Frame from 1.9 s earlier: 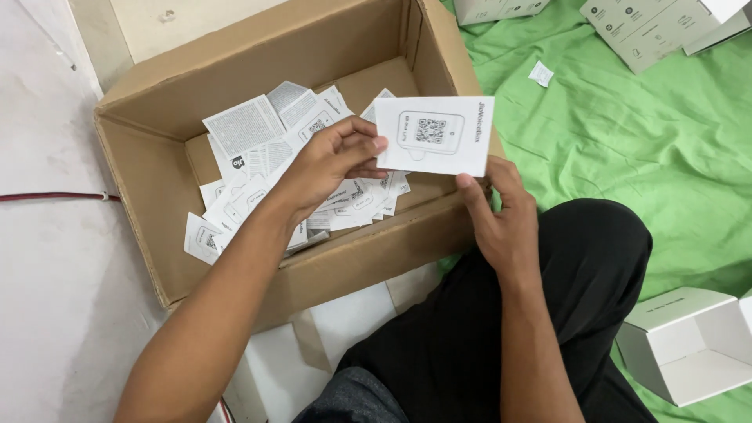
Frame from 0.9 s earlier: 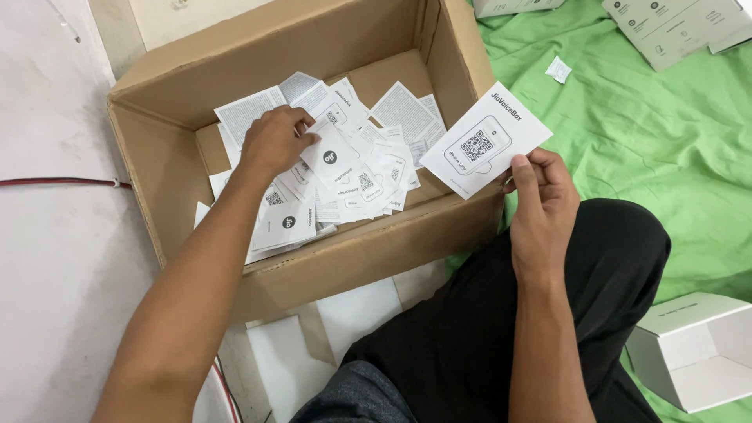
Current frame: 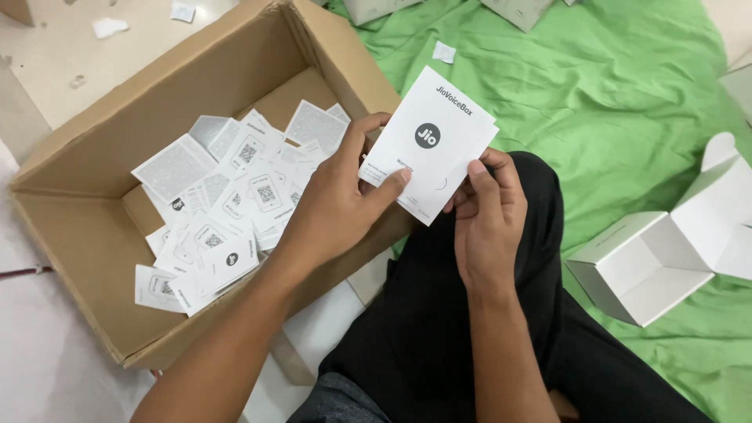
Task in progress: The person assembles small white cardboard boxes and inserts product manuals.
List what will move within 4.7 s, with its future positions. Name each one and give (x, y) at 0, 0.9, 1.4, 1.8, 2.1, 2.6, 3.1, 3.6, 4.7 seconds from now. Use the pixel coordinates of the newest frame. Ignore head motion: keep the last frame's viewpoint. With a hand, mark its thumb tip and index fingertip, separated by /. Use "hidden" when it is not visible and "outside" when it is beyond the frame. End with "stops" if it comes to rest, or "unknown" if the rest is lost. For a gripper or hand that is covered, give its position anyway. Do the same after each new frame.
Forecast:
white Jio warranty card: (428, 141) (654, 272) (731, 285) (699, 275) (690, 267) (670, 264) stops
left hand: (408, 174)/(389, 123) (662, 262)/(630, 252) (739, 294)/(717, 281) (720, 286)/(704, 265) (714, 276)/(696, 259) (717, 278)/(708, 262) (711, 284)/(719, 261) (721, 302)/(735, 277) outside
right hand: (480, 167)/(473, 156) (713, 315)/(729, 296) outside (742, 326)/outside (749, 322)/outside (742, 317)/outside (708, 307)/(734, 285) (719, 319)/(750, 299) outside

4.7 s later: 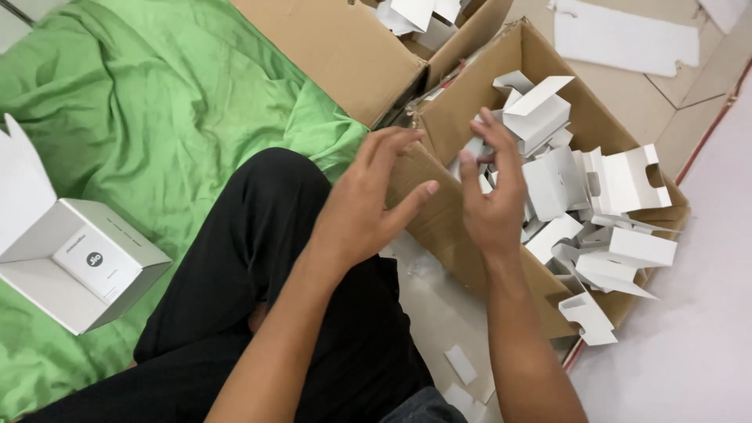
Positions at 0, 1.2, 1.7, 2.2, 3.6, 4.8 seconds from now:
white cardboard insert with slot: hidden (403, 126) (190, 240) (16, 357) (73, 285) (77, 277)
left hand: (432, 189)/(417, 133) (393, 169)/(326, 102) (139, 252)/(69, 193) outside (82, 317)/(65, 305) (89, 316)/(71, 311)
right hand: (464, 154)/(475, 123) (527, 148)/(486, 137) (283, 197)/(271, 166) (125, 316)/(75, 291) (127, 276)/(104, 259) (131, 273)/(109, 257)

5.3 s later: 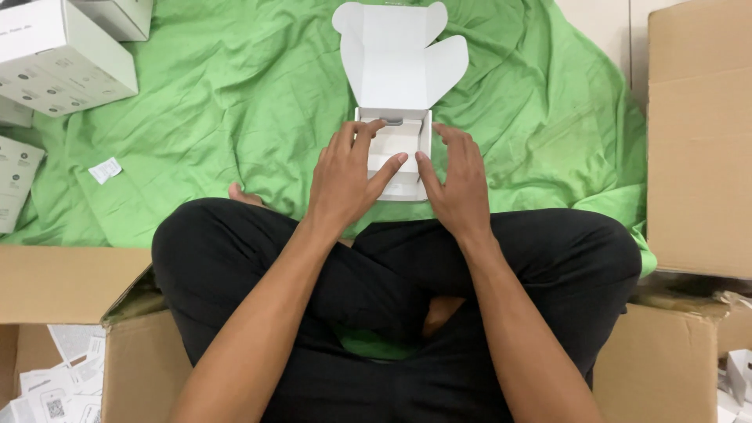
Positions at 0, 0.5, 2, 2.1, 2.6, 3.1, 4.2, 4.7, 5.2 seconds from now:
white cardboard insert with round holes: hidden hidden outside outside outside (675, 183) (333, 178) (349, 153) (363, 146)
left hand: (403, 159)/(382, 125) (494, 158)/(467, 102) outside outside outside (681, 158)/(669, 121) (338, 160)/(345, 103) (315, 193)/(309, 107) (334, 171)/(327, 99)
right hand: (419, 157)/(436, 124) (518, 145)/(556, 97) outside outside outside outside (362, 218)/(367, 133) (375, 190)/(396, 113) (383, 178)/(402, 106)

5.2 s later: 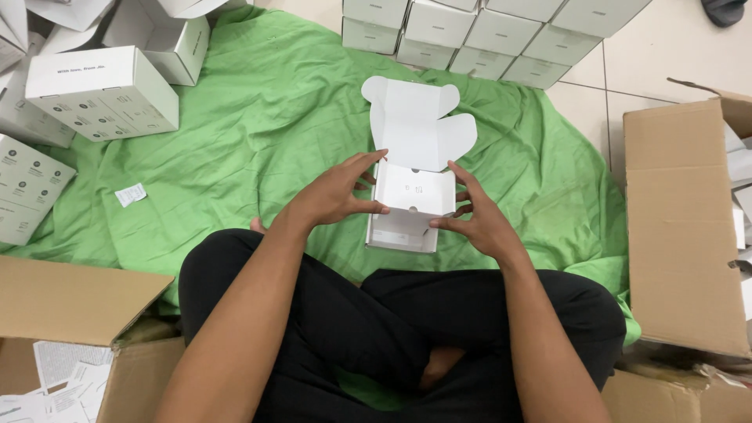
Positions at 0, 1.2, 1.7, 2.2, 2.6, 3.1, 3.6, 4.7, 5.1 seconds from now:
white JioVoiceBox cardboard box: (404, 217) (404, 217) (404, 217) (404, 217) (408, 207) (409, 208) (409, 208) (412, 204) (407, 216)
left hand: (387, 215)/(386, 149) (376, 215)/(381, 178) (376, 206)/(382, 170) (394, 211)/(387, 161) (400, 161)/(358, 131) (375, 134)/(385, 142) (364, 129)/(387, 133) (390, 162)/(393, 159) (381, 192)/(377, 182)
right hand: (429, 226)/(452, 161) (422, 223)/(422, 197) (422, 214)/(427, 189) (420, 214)/(448, 173) (469, 167)/(466, 158) (490, 162)/(460, 163) (477, 177)/(461, 158) (466, 181)/(446, 172) (447, 202)/(450, 180)

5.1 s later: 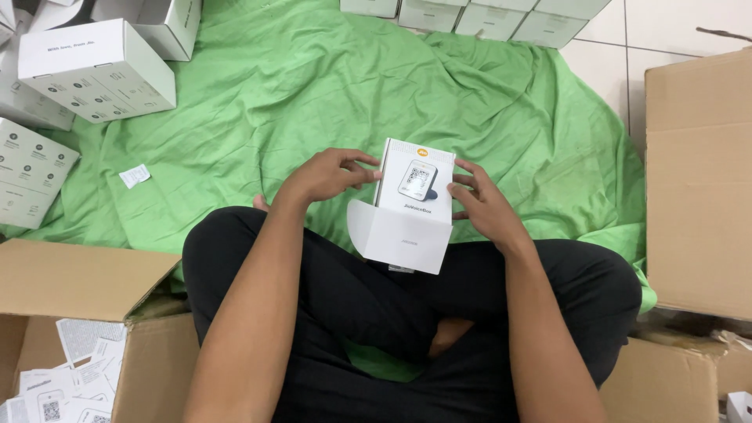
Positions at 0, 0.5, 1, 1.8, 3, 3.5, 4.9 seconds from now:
white JioVoiceBox cardboard box: (411, 200) (413, 190) (410, 175) (411, 175) (413, 150) (415, 143) (409, 167)
left hand: (382, 176)/(379, 166) (395, 192)/(372, 169) (391, 194)/(349, 152) (390, 207)/(359, 191) (386, 197)/(377, 160) (387, 166)/(372, 138) (378, 208)/(362, 191)
right hand: (452, 185)/(455, 161) (439, 192)/(448, 167) (425, 191)/(455, 168) (423, 215)/(426, 226) (441, 183)/(440, 180) (449, 172)/(448, 166) (413, 212)/(431, 210)

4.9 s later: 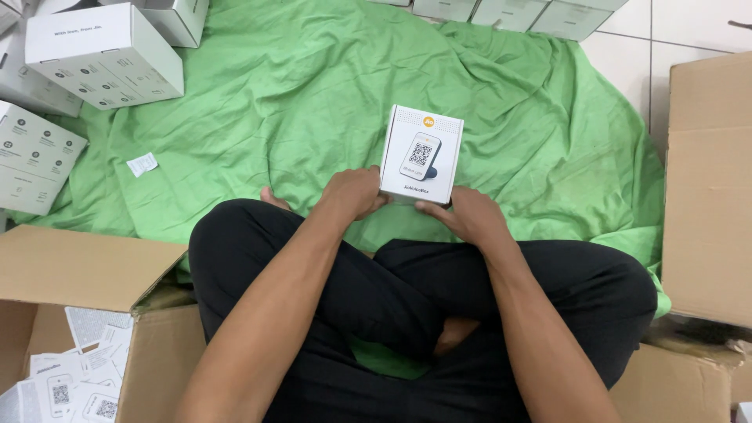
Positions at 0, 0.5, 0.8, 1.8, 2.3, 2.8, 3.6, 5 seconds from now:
white JioVoiceBox cardboard box: (421, 157) (431, 130) (446, 108) outside outside outside outside hidden
left hand: (387, 199)/(371, 180) (398, 144)/(386, 132) (396, 132)/(390, 110) outside outside outside (304, 99)/(284, 80) outside
right hand: (423, 204)/(441, 202) (461, 160)/(441, 168) (477, 151)/(454, 154) (390, 228)/(410, 198) (387, 226)/(407, 193) (391, 226)/(410, 191) (389, 241)/(408, 209) (58, 286)/(62, 240)

